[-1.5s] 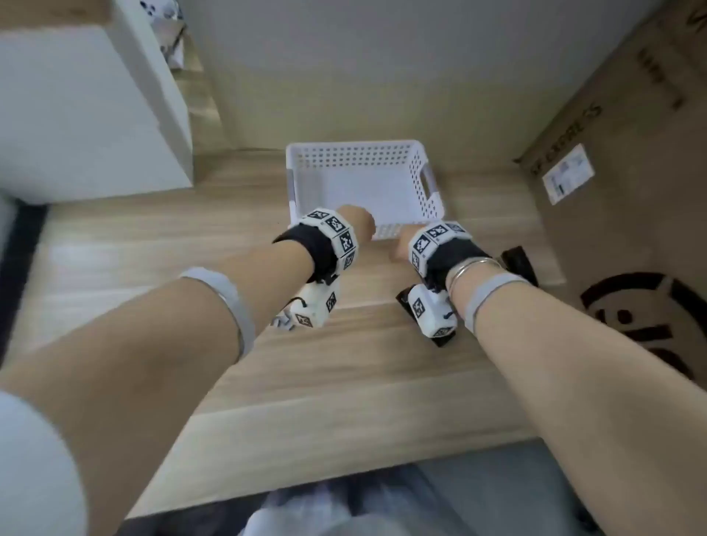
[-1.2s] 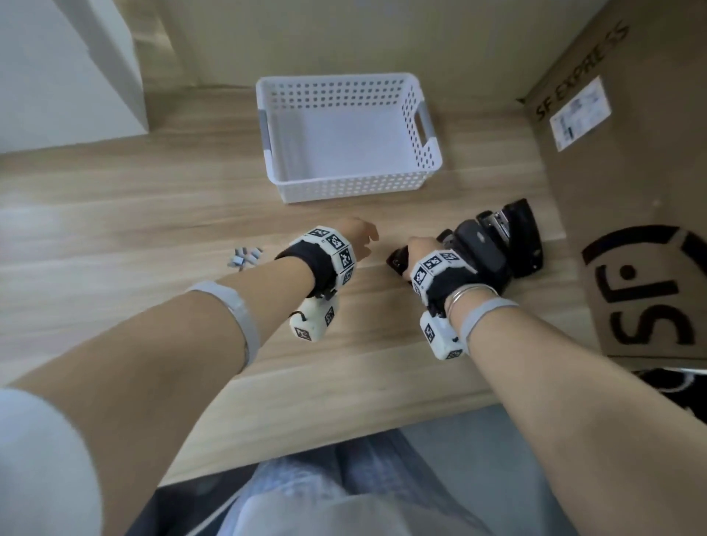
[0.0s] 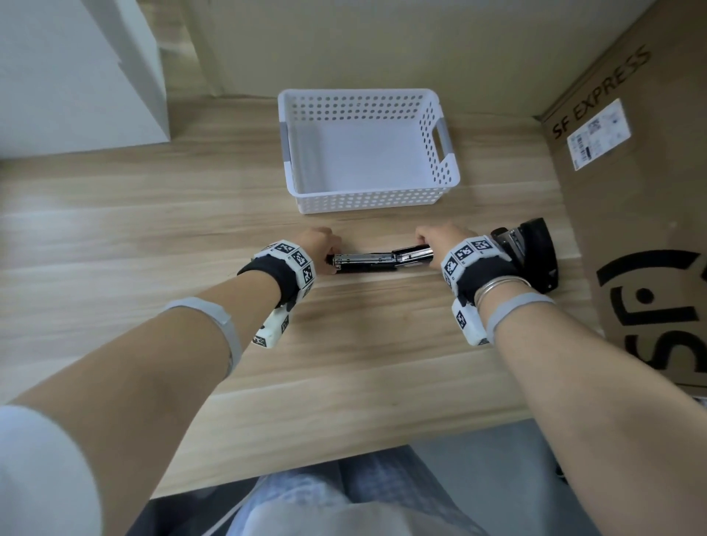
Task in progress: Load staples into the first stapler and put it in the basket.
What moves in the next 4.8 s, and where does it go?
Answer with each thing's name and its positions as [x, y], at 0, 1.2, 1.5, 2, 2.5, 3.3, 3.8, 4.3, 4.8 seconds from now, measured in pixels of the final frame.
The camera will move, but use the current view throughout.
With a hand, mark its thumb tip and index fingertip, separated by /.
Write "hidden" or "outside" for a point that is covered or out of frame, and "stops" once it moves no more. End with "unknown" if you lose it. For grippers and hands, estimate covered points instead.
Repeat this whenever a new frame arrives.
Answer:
left hand: [333, 266]/[335, 250] [331, 240]/[334, 227] [336, 238]/[339, 229] [335, 255]/[336, 252] [323, 245]/[326, 245] [266, 266]/[272, 258] [316, 248]/[319, 240] [328, 258]/[326, 251] [329, 259]/[325, 254]
right hand: [441, 260]/[421, 245] [330, 247]/[331, 245] [336, 248]/[339, 242] [344, 263]/[347, 261] [370, 254]/[367, 242] [346, 244]/[340, 245] [316, 248]/[326, 252] [344, 259]/[348, 255] [342, 253]/[345, 251]

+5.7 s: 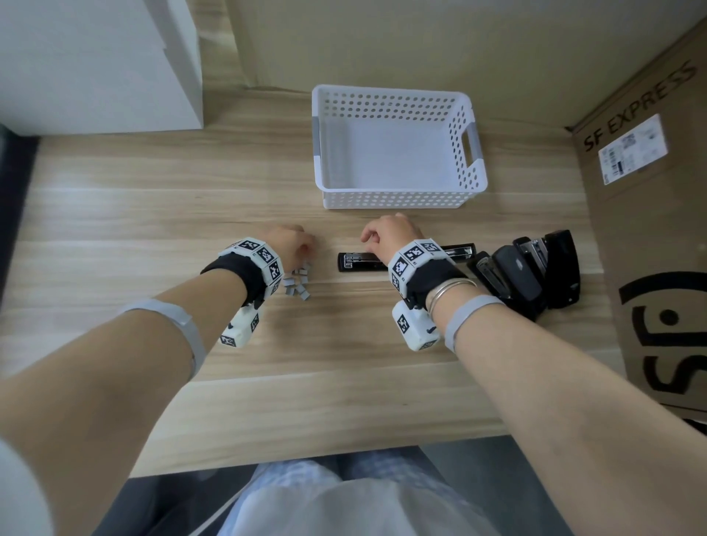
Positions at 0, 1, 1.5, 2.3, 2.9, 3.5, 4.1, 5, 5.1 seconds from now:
left hand: [303, 249]/[310, 248] [322, 242]/[328, 243] [346, 237]/[354, 229] [352, 253]/[351, 250] [294, 239]/[317, 236] [279, 258]/[284, 251] [345, 243]/[347, 224] [353, 260]/[354, 249] [353, 259]/[355, 249]
right hand: [372, 238]/[362, 239] [360, 239]/[354, 242] [352, 232]/[359, 243] [366, 256]/[366, 264] [380, 243]/[378, 240] [368, 243]/[362, 245] [350, 252]/[343, 243] [364, 258]/[364, 252] [360, 257]/[363, 251]

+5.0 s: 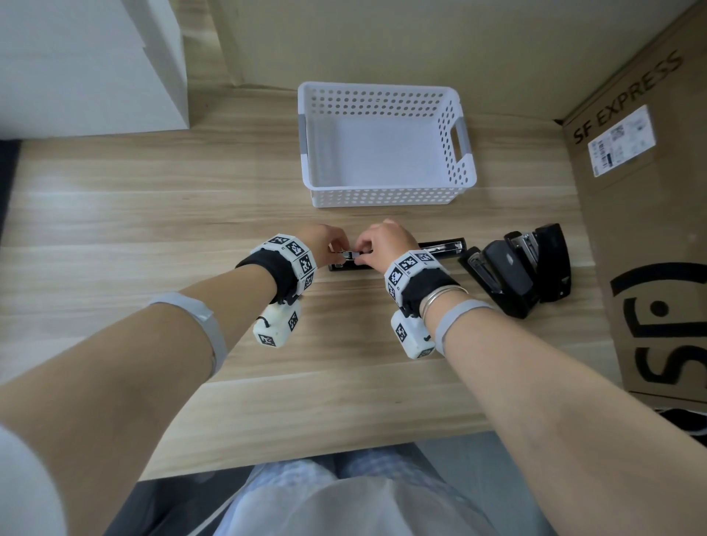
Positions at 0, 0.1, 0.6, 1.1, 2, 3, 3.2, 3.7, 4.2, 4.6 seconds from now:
slim black stapler: [398, 254] [398, 254] [398, 254] [398, 254] [398, 254] [389, 256] [395, 259] [383, 257] [350, 257] [357, 249]
left hand: [343, 258]/[344, 247] [343, 257]/[345, 247] [273, 247]/[293, 244] [293, 251]/[293, 244] [338, 260]/[335, 248] [335, 266]/[345, 246] [335, 265]/[344, 248] [336, 263]/[344, 246] [334, 266]/[344, 246] [336, 251]/[355, 234]
right hand: [354, 257]/[355, 250] [350, 255]/[353, 249] [360, 245]/[355, 237] [361, 235]/[350, 241] [348, 260]/[358, 264] [424, 243]/[417, 234] [448, 256]/[430, 235] [431, 246]/[425, 241] [354, 266]/[356, 252] [373, 261]/[368, 246]

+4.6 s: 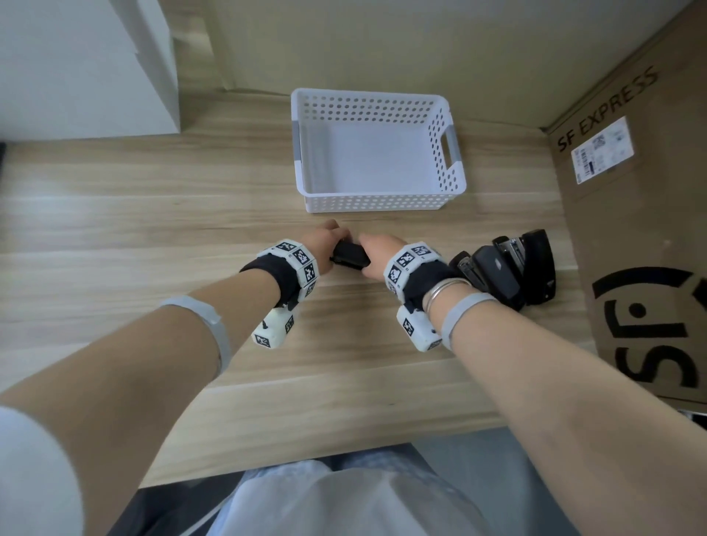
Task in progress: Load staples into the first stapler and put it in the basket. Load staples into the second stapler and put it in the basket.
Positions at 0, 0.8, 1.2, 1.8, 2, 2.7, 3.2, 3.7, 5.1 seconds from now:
slim black stapler: [350, 255] [332, 153] [331, 160] stops
dark gray stapler: [493, 276] [493, 276] [493, 276] [493, 276] [491, 268] [369, 266] [427, 268] [432, 274] [432, 274]
left hand: [330, 257]/[349, 240] [298, 139]/[302, 130] [300, 135]/[305, 129] [394, 207]/[407, 209] [396, 238]/[410, 240] [353, 281]/[352, 254] [355, 283]/[351, 256] [301, 273]/[309, 245] [353, 246]/[356, 223]
right hand: [366, 267]/[362, 251] [321, 140]/[336, 158] [322, 150]/[344, 159] [473, 239]/[490, 226] [474, 276]/[487, 256] [370, 273]/[362, 263] [448, 233]/[442, 244] [384, 254]/[390, 230] [343, 252]/[348, 250]

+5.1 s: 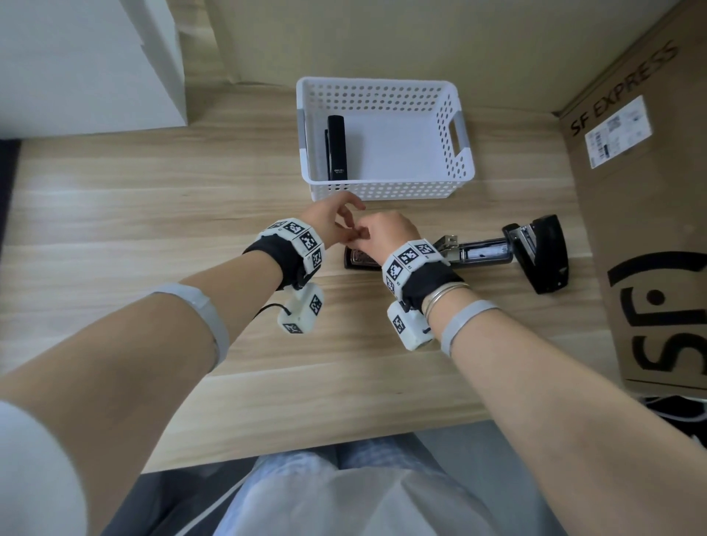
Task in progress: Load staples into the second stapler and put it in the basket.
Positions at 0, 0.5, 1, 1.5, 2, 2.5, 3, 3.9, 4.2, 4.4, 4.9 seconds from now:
left hand: [359, 234]/[362, 210] [350, 247]/[366, 245] [291, 248]/[317, 249] [290, 267]/[298, 264] [358, 235]/[359, 221] [347, 243]/[360, 243] [314, 253]/[329, 249] [341, 241]/[349, 244] [360, 239]/[362, 234] [354, 248]/[361, 246] [355, 247]/[362, 245]
right hand: [350, 240]/[354, 238] [370, 255]/[367, 256] [400, 246]/[387, 243] [394, 248]/[377, 248] [354, 244]/[351, 234] [376, 254]/[375, 255] [400, 246]/[384, 242] [361, 249]/[360, 239] [368, 246]/[371, 243] [378, 253]/[378, 254] [372, 247]/[383, 254]

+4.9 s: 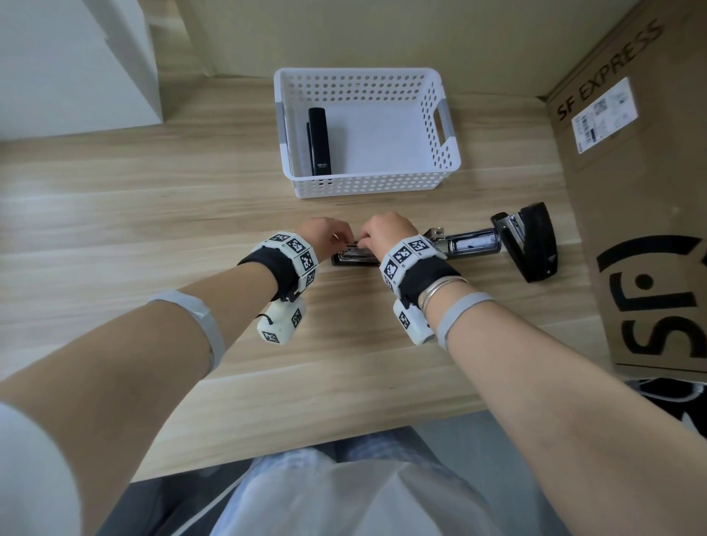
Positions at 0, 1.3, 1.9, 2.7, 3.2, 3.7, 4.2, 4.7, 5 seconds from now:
left hand: [342, 243]/[349, 240] [348, 235]/[342, 228] [336, 244]/[340, 241] [292, 246]/[291, 231] [283, 256]/[291, 244] [285, 240]/[295, 233] [299, 235]/[305, 234] [327, 221]/[330, 219] [338, 227]/[338, 224]
right hand: [360, 242]/[371, 249] [342, 234]/[346, 232] [353, 249]/[355, 248] [370, 234]/[355, 230] [372, 236]/[358, 233] [371, 237]/[358, 233] [373, 235]/[357, 232] [340, 232]/[338, 223] [346, 226]/[344, 222]

